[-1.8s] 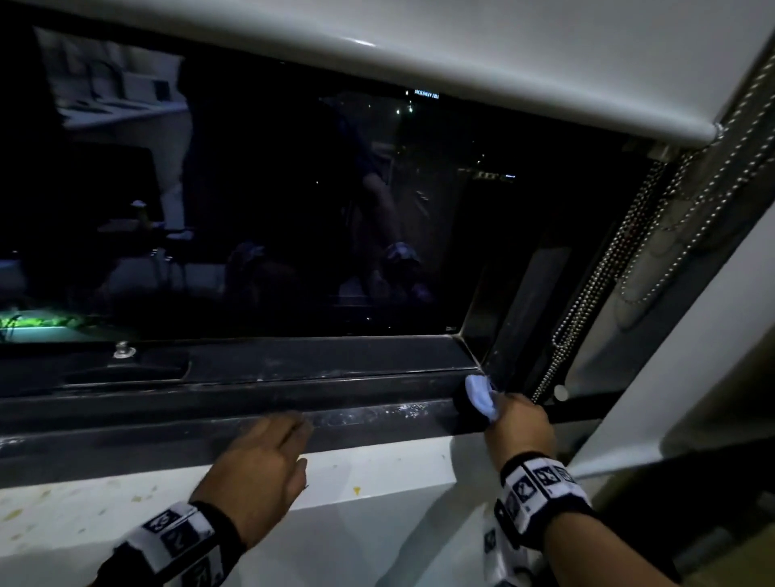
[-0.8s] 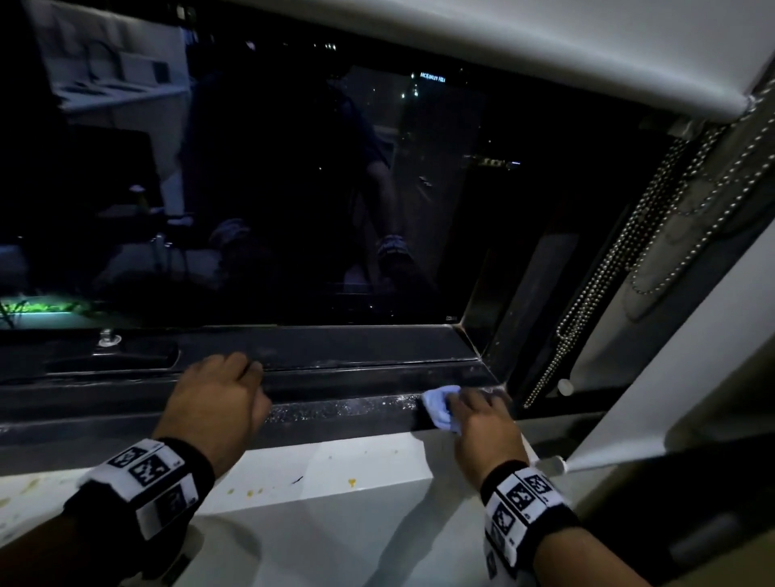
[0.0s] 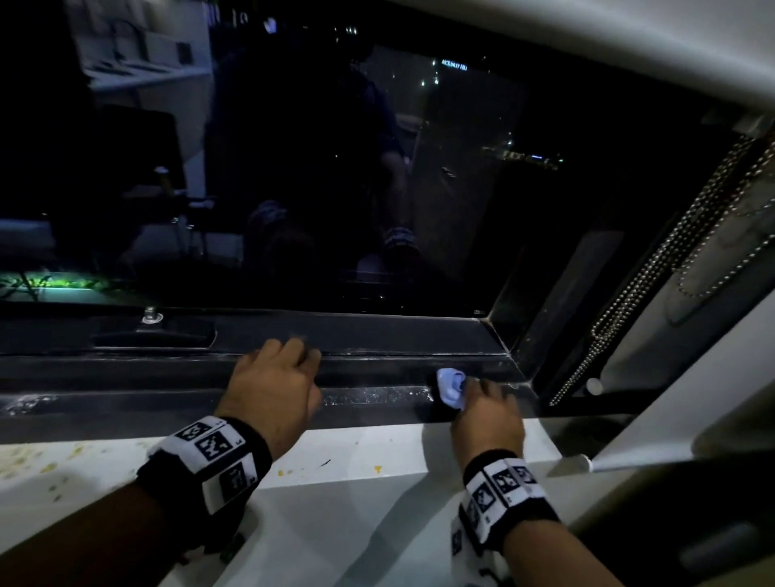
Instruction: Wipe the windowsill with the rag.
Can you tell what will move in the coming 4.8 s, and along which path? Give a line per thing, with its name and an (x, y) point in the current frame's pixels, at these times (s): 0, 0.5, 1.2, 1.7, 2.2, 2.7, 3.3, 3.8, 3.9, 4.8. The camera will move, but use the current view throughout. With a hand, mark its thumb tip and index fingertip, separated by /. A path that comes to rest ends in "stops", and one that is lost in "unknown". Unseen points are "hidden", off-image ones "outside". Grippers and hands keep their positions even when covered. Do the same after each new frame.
light blue rag: (452, 389) (420, 393) (400, 411) (338, 409) (345, 392) (350, 387) (318, 391) (216, 403) (211, 424) (251, 390)
left hand: (306, 399)/(302, 370) (312, 390)/(313, 353) (308, 412)/(308, 367) (313, 386)/(313, 351) (229, 413)/(237, 380) (240, 381)/(250, 349) (200, 389)/(230, 345) (184, 391)/(205, 345) (182, 381)/(208, 335) (51, 415)/(82, 363)
right hand: (463, 451)/(463, 418) (430, 440)/(425, 409) (422, 426)/(407, 412) (349, 447)/(340, 427) (368, 401)/(360, 391) (377, 401)/(366, 379) (343, 420)/(325, 394) (244, 410)/(245, 393) (229, 438)/(223, 424) (269, 397)/(273, 389)

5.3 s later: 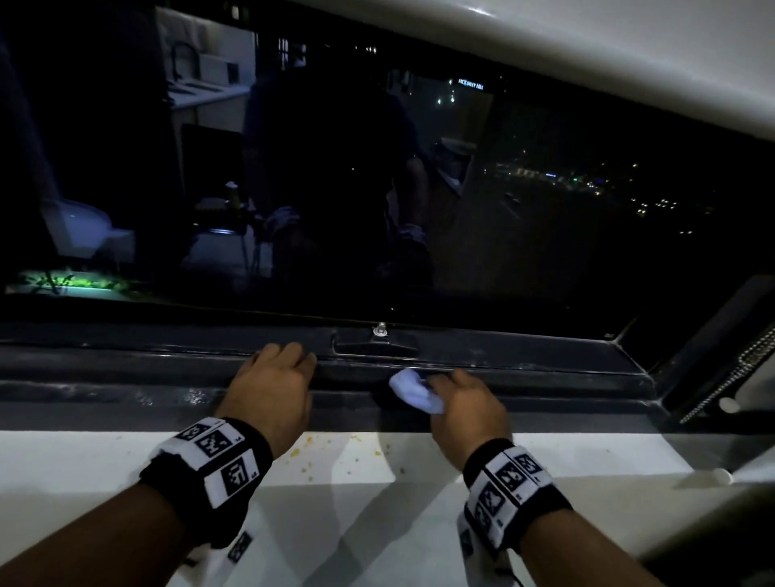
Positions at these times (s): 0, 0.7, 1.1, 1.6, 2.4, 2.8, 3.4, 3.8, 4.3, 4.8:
light blue rag: (415, 391) (428, 396) (389, 388) (309, 407) (271, 392) (310, 384) (274, 385) (220, 401) (165, 405) (147, 401)
left hand: (303, 401)/(308, 364) (302, 393)/(314, 349) (257, 397)/(279, 341) (203, 410)/(218, 361) (209, 386)/(227, 342) (203, 384)/(227, 338) (140, 396)/(164, 350) (143, 391)/(165, 347) (143, 380)/(169, 334) (75, 411)/(104, 365)
right hand: (437, 407)/(424, 387) (448, 412)/(439, 397) (396, 398)/(392, 395) (335, 423)/(327, 393) (284, 414)/(292, 387) (325, 402)/(328, 386) (279, 439)/(276, 412) (244, 421)/(235, 404) (177, 455)/(174, 427) (169, 465)/(157, 423)

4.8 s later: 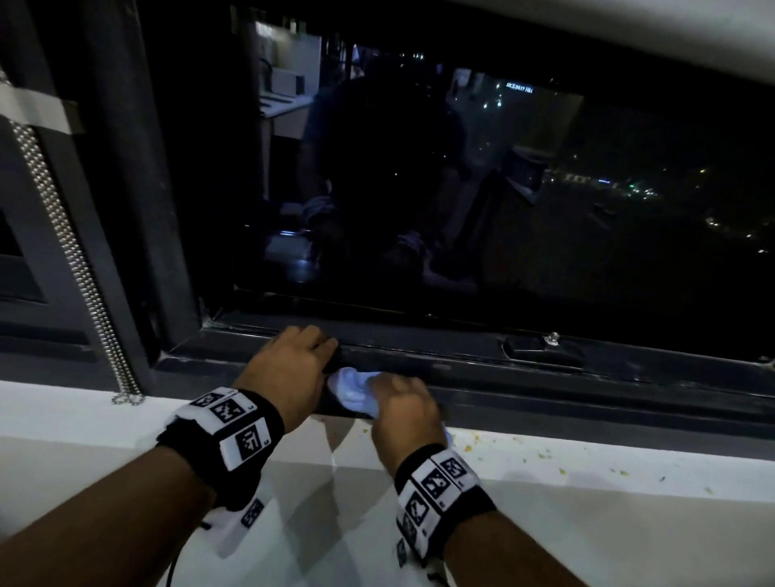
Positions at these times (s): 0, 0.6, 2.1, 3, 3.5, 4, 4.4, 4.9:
light blue rag: (355, 391) (366, 383) (432, 387) (374, 387) (331, 382) (294, 373) (325, 375) (293, 372)
left hand: (305, 394)/(322, 357) (316, 363)/(337, 330) (317, 365)/(336, 332) (304, 365)/(331, 327) (264, 375)/(287, 342) (224, 370)/(254, 332) (226, 373)/(254, 336) (208, 366)/(238, 344)
right hand: (379, 449)/(365, 411) (373, 463)/(367, 424) (450, 412)/(435, 389) (395, 448)/(384, 406) (356, 419)/(350, 389) (313, 400)/(317, 382) (349, 396)/(344, 369) (310, 425)/(301, 397)

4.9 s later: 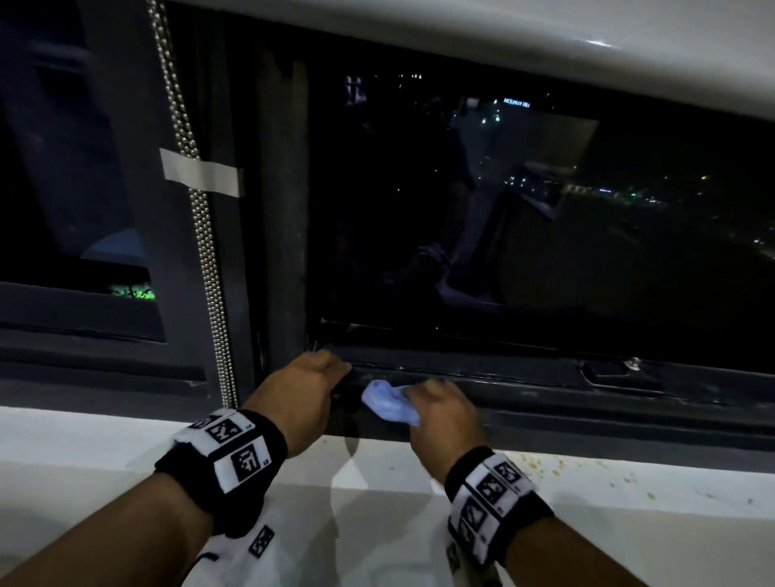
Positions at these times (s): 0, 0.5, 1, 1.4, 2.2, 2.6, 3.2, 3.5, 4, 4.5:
light blue rag: (390, 402) (368, 398) (295, 401) (250, 388) (275, 410) (281, 400) (334, 415) (365, 425) (416, 426) (449, 406)
left hand: (325, 399)/(341, 376) (261, 413)/(282, 382) (207, 428)/(235, 393) (199, 416)/(222, 407) (224, 426)/(242, 405) (236, 419)/(255, 394) (283, 420)/(300, 398) (319, 427)/(341, 403) (390, 431)/(404, 410) (423, 456)/(432, 430)
right hand: (412, 454)/(400, 426) (383, 453)/(373, 426) (322, 427)/(308, 408) (275, 395)/(272, 373) (300, 416)/(287, 390) (310, 417)/(296, 391) (359, 438)/(340, 403) (382, 441)/(359, 411) (442, 448)/(426, 415) (476, 432)/(450, 398)

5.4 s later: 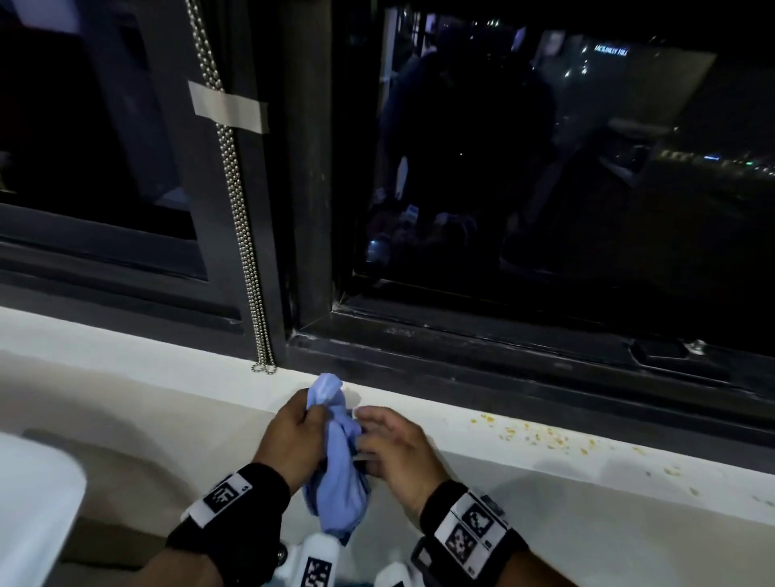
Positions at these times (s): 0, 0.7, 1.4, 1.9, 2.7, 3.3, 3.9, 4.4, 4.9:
light blue rag: (335, 454) (331, 393) (346, 378) (290, 372) (364, 388) (359, 381) (497, 446) (492, 414) (519, 422)
left hand: (328, 400)/(337, 402) (339, 398)/(331, 375) (336, 414)/(340, 401) (295, 411)/(291, 384) (369, 424)/(376, 414) (379, 406)/(374, 391) (479, 514)/(489, 492) (493, 472)/(501, 445) (511, 455)/(523, 433)
right hand: (348, 445)/(343, 422) (337, 419)/(320, 412) (442, 355)/(439, 325) (452, 361)/(443, 319) (504, 369)/(486, 324) (541, 379)/(525, 330) (573, 392)/(552, 334) (617, 398)/(597, 343) (623, 401)/(613, 347)

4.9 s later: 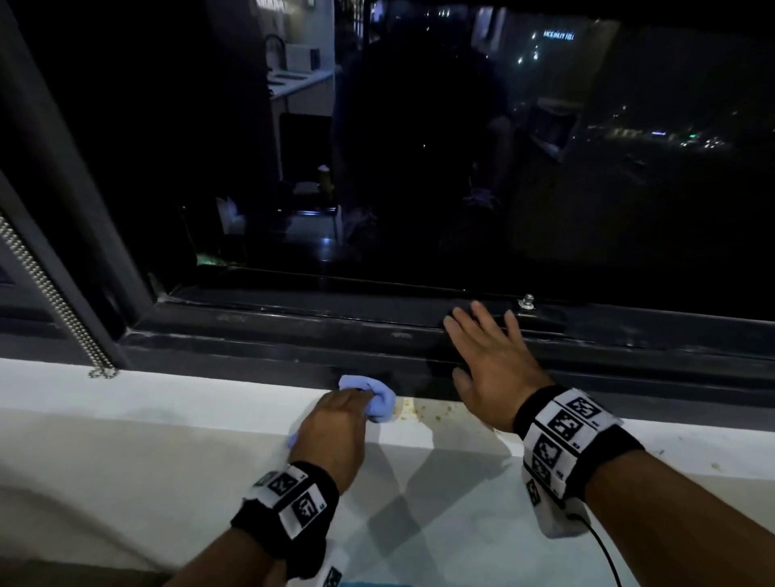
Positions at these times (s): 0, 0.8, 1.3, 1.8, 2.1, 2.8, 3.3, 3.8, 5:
light blue rag: (369, 397) (426, 439) (434, 435) (416, 398) (456, 437) (487, 406) (461, 406) (468, 401) (570, 440)
left hand: (360, 431)/(373, 407) (408, 467)/(418, 451) (411, 482)/(429, 455) (414, 436)/(419, 419) (441, 482)/(455, 471) (484, 451)/(487, 432) (460, 430)/(471, 426) (468, 418)/(464, 403) (557, 460)/(559, 444)
right hand: (454, 362)/(447, 310) (455, 362)/(449, 313) (534, 345)/(538, 308) (530, 356)/(520, 333) (533, 359)/(522, 331) (541, 359)/(525, 331) (547, 355)/(525, 325) (578, 367)/(563, 330) (584, 372)/(564, 328)

